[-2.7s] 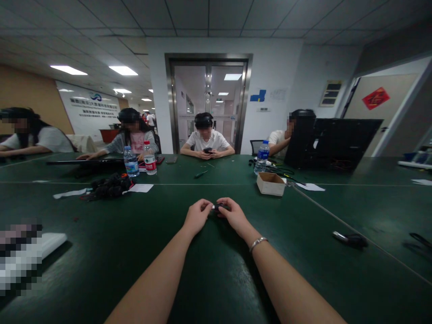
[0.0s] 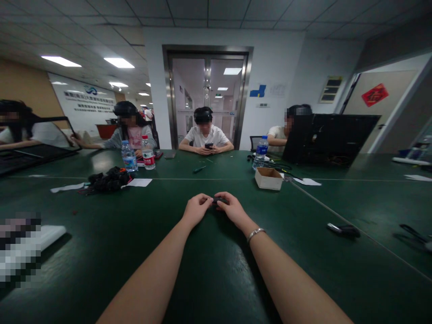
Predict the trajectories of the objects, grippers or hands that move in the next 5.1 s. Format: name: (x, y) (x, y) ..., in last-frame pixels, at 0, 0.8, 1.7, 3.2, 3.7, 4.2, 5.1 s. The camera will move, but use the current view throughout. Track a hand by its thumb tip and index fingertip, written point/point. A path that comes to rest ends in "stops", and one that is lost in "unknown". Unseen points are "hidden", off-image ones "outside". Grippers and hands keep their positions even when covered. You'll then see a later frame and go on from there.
small black gadget with silver end: (216, 202) (216, 203) (215, 202) hidden hidden (64, 239) (64, 239)
small black gadget with silver end: (344, 230) (344, 230) (344, 230) (330, 226) (240, 214) (212, 208) (213, 202)
left hand: (212, 200)/(212, 201) (212, 199)/(212, 201) (211, 198)/(211, 203) (85, 226)/(83, 227) (84, 227)/(84, 226) (168, 215)/(171, 205) (210, 203)/(212, 196)
right hand: (216, 203)/(216, 197) (216, 202)/(215, 197) (216, 202)/(215, 197) (322, 223)/(316, 221) (239, 214)/(234, 212) (209, 208)/(207, 207) (214, 207)/(213, 195)

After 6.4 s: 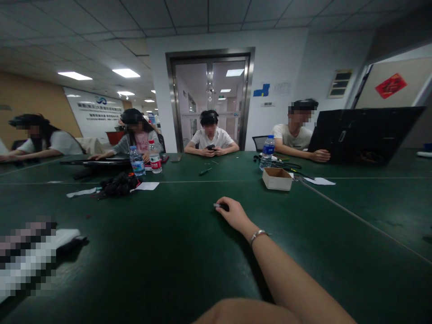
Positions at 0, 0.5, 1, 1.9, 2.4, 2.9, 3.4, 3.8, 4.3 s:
right hand: (218, 209)/(216, 206) (218, 208)/(216, 206) (221, 208)/(217, 208) (224, 210)/(218, 199) (223, 208)/(220, 204) (222, 204)/(220, 200) (225, 199)/(223, 197) stops

